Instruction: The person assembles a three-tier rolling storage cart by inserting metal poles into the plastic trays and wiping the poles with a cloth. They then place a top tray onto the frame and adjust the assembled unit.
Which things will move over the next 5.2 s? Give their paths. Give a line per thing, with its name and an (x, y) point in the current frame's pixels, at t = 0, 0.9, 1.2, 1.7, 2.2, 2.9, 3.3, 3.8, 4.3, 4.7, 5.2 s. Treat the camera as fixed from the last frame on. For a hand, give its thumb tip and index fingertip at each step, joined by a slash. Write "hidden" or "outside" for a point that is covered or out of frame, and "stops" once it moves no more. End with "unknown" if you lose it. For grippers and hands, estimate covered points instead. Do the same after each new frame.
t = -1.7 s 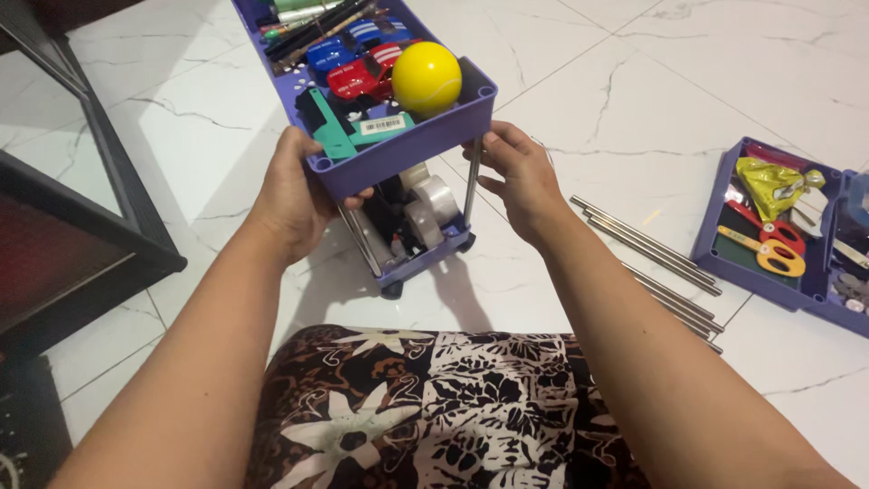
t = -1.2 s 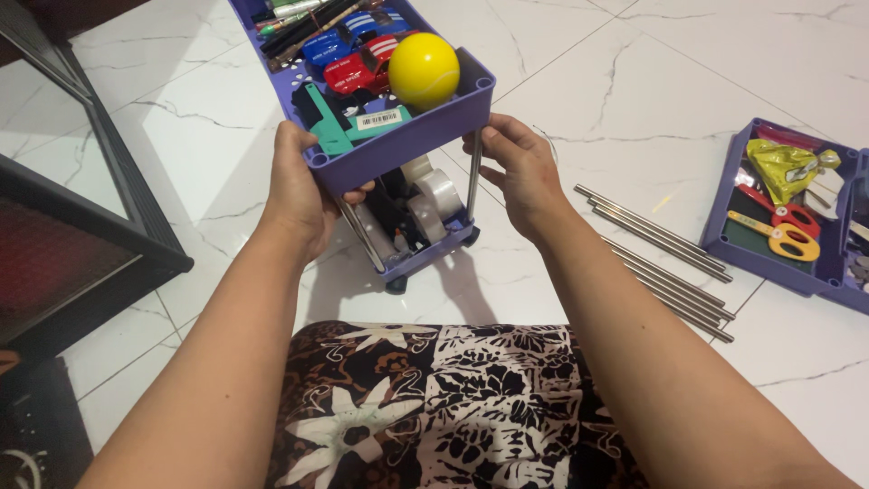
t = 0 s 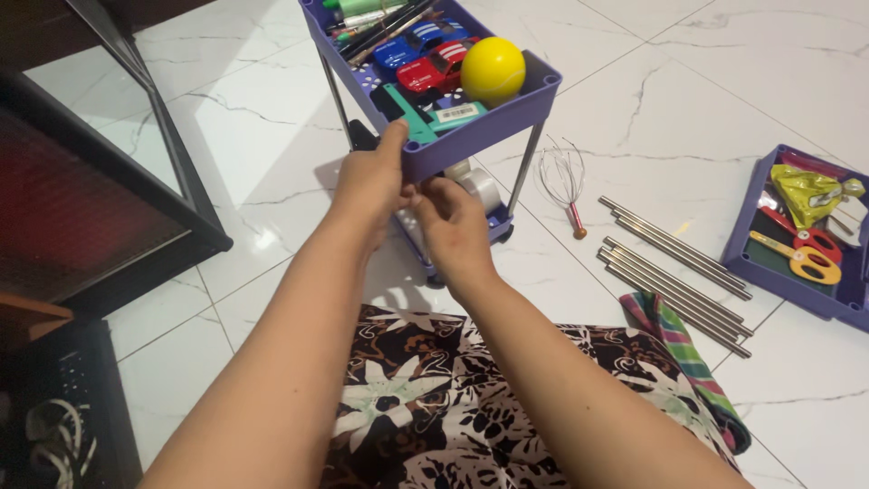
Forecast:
purple rolling storage cart: (434, 125) (430, 125) (428, 126) (417, 123) (410, 125) (410, 125) (413, 126) (408, 129) (409, 125) (417, 130) (417, 131)
left hand: (401, 120)/(414, 171) (395, 135)/(418, 172) (387, 133)/(405, 170) (320, 118)/(350, 157) (445, 117)/(463, 143) (459, 116)/(470, 141) (465, 114)/(475, 141) (455, 114)/(464, 141) (465, 112)/(471, 138) (475, 117)/(480, 142) (481, 125)/(475, 137)
right hand: (414, 196)/(409, 188) (469, 174)/(450, 177) (523, 151)/(533, 128) (479, 167)/(477, 156) (479, 168)/(478, 153) (483, 171)/(477, 154) (486, 169)/(481, 149) (484, 164)/(478, 147) (484, 168)/(479, 149) (491, 168)/(486, 151) (490, 169)/(486, 157)

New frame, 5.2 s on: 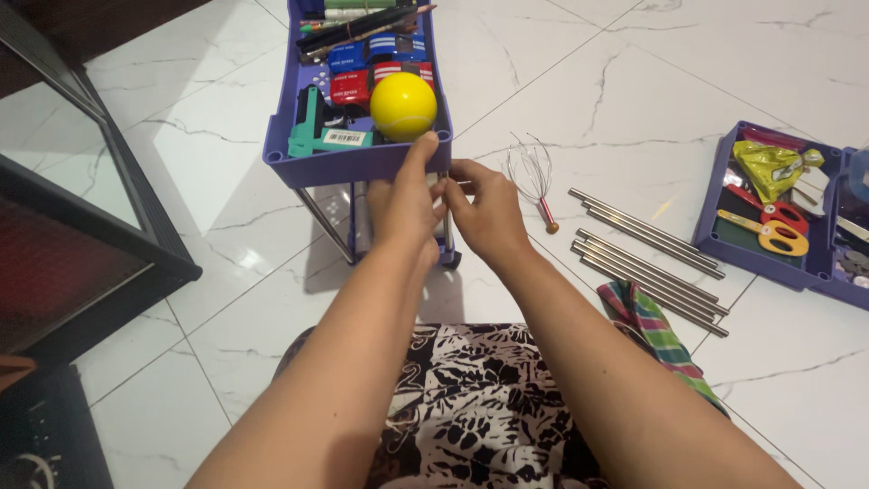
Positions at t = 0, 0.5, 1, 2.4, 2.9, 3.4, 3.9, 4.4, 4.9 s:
purple rolling storage cart: (369, 147) (390, 148) (399, 148) (394, 142) (392, 143) (381, 134) (373, 145) (382, 150) (399, 144)
left hand: (431, 138)/(428, 149) (324, 170)/(336, 180) (295, 141)/(240, 182) (496, 108)/(509, 133) (499, 117)/(508, 138) (434, 122)/(410, 155) (333, 136)/(298, 162) (337, 140)/(299, 167) (346, 136)/(312, 162)
right hand: (447, 180)/(444, 167) (490, 181)/(487, 164) (518, 135)/(515, 140) (501, 176)/(502, 162) (497, 178)/(504, 167) (535, 114)/(553, 73) (430, 139)/(422, 111) (428, 139)/(418, 113) (433, 133)/(423, 106)

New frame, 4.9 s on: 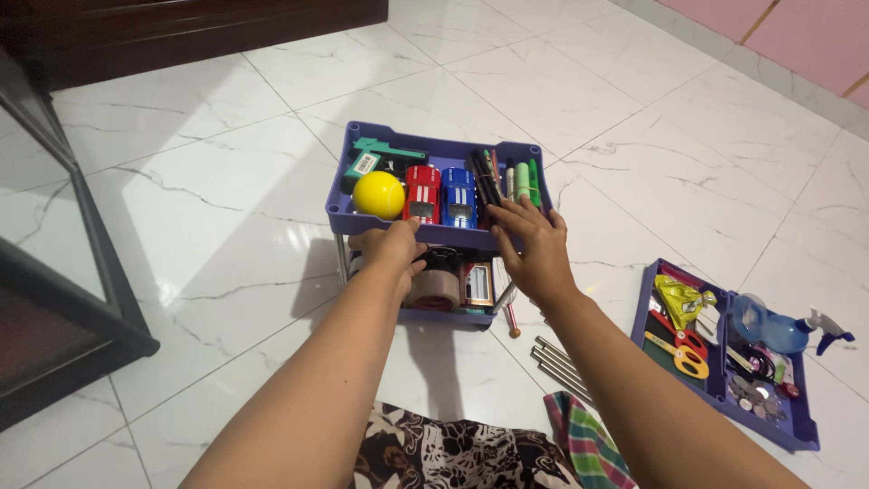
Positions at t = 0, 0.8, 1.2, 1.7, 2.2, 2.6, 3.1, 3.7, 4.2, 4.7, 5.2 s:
plaid cloth: (587, 441) (587, 441) (587, 441) (610, 438) (609, 457) (655, 435) (559, 384) (618, 356) (659, 323) (510, 417) (517, 402)
metal pole: hidden hidden (604, 389) (613, 380) (612, 380) (589, 335) (643, 384) (603, 447) (646, 321) (511, 304) (457, 313)
left hand: (415, 221)/(367, 235) (482, 303)/(470, 292) (551, 377)/(549, 369) (573, 376)/(582, 365) (565, 373)/(561, 375) (565, 350)/(552, 357) (578, 408)/(557, 401) (549, 480)/(530, 448) (567, 412)/(566, 371) (500, 277)/(523, 277) (369, 235)/(422, 274)
right hand: (496, 232)/(490, 210) (546, 364)/(542, 325) (571, 444)/(569, 413) (592, 442)/(580, 387) (601, 441)/(592, 412) (679, 378)/(678, 353) (571, 417)/(576, 365) (628, 373)/(634, 339) (713, 308)/(638, 289) (500, 373)/(508, 316) (506, 375)/(510, 328)

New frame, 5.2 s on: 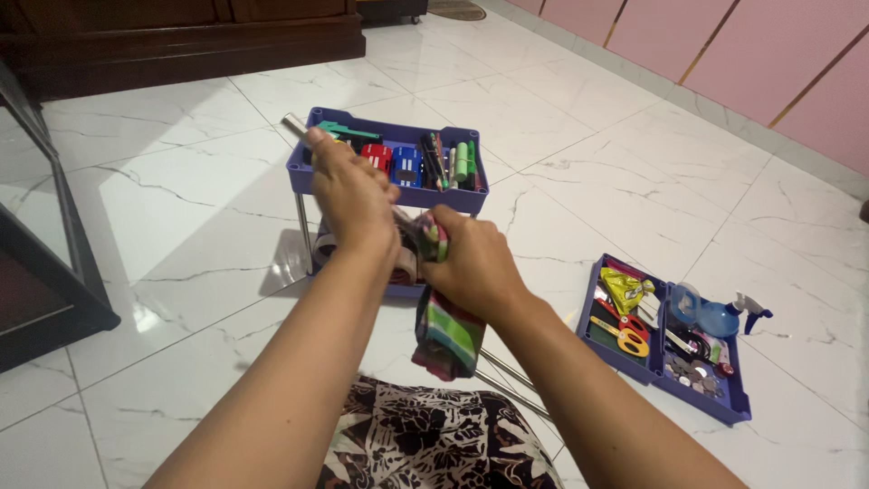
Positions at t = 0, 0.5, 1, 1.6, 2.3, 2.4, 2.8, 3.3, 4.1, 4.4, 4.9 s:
plaid cloth: (445, 312) (472, 325) (453, 331) (491, 270) (425, 325) (405, 344) stops
metal pole: (373, 190) (386, 192) (345, 186) (470, 219) (405, 213) (422, 208) (517, 178) (576, 138) (521, 89) (516, 90) (525, 99)
left hand: (309, 134)/(351, 170) (296, 104)/(343, 167) (334, 161)/(358, 172) (465, 252)/(475, 226) (406, 226)/(407, 222) (422, 221)/(422, 218) (461, 201)/(455, 185) (435, 187)/(428, 181) (463, 188)/(478, 187) (463, 189)/(477, 187) (462, 199)/(479, 187)
right hand: (422, 261)/(427, 228) (423, 296)/(415, 269) (434, 295)/(431, 271) (492, 170)/(503, 161) (442, 249)/(450, 235) (433, 253)/(432, 233) (494, 196)/(491, 194) (551, 144)/(549, 148) (502, 123)/(504, 127) (499, 122)/(500, 127) (497, 154)/(496, 155)

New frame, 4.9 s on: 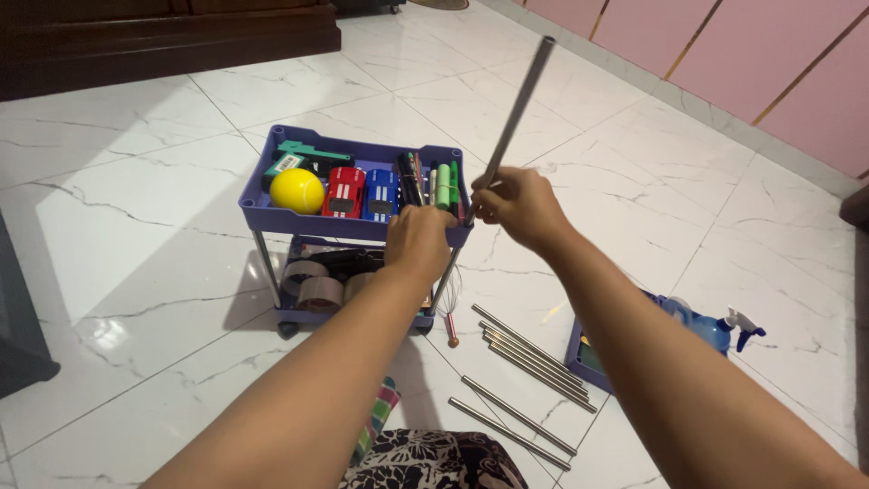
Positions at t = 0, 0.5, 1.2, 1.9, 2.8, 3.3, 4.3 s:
purple rolling storage cart: (356, 225) (351, 225) (354, 213) (380, 211) (388, 214) stops
plaid cloth: (379, 414) (379, 414) (379, 414) (341, 388) (358, 383) (358, 383) (353, 409)
metal pole: (508, 130) (500, 133) (333, 159) stops
metal pole: (509, 433) (509, 433) (509, 433) (509, 433) (497, 406) (376, 326) (344, 329)
left hand: (437, 234)/(456, 220) (445, 245)/(454, 224) (398, 218)/(331, 203) (341, 182)/(344, 178) (346, 297)/(326, 283) (371, 339)/(355, 327) (321, 349)/(337, 360)
right hand: (476, 187)/(475, 188) (467, 196)/(471, 196) (447, 258)/(434, 232) (355, 415)/(352, 371) (477, 396)/(473, 387) (382, 347)/(382, 334) (368, 438)/(375, 404)

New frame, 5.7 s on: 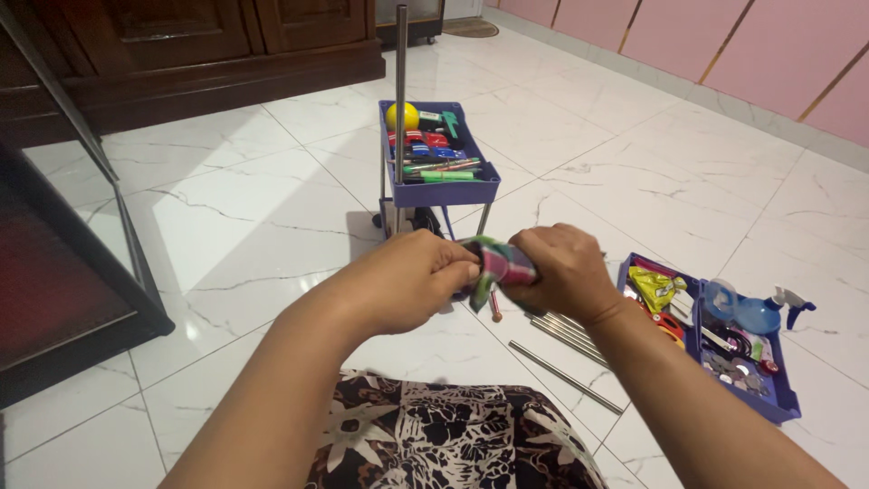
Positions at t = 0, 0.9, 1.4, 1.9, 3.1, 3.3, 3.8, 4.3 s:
plaid cloth: (500, 268) (601, 240) (505, 249) (423, 295) (442, 354) (436, 370) stops
metal pole: (482, 261) (422, 211) (507, 245) (344, 235) (365, 247) (386, 233) (477, 162) (569, 105)
left hand: (477, 269)/(472, 290) (400, 230)/(416, 245) (456, 301)/(468, 294) (311, 180)/(359, 201) (335, 173)/(351, 209) (358, 161)/(379, 194) (441, 115)/(481, 128) (500, 230)/(481, 179)
right hand: (504, 277)/(518, 257) (606, 227)/(588, 231) (511, 222)/(495, 228) (407, 303)/(419, 292) (432, 329)/(424, 288) (424, 303)/(421, 293) (504, 231)/(505, 222) (529, 153)/(531, 148)

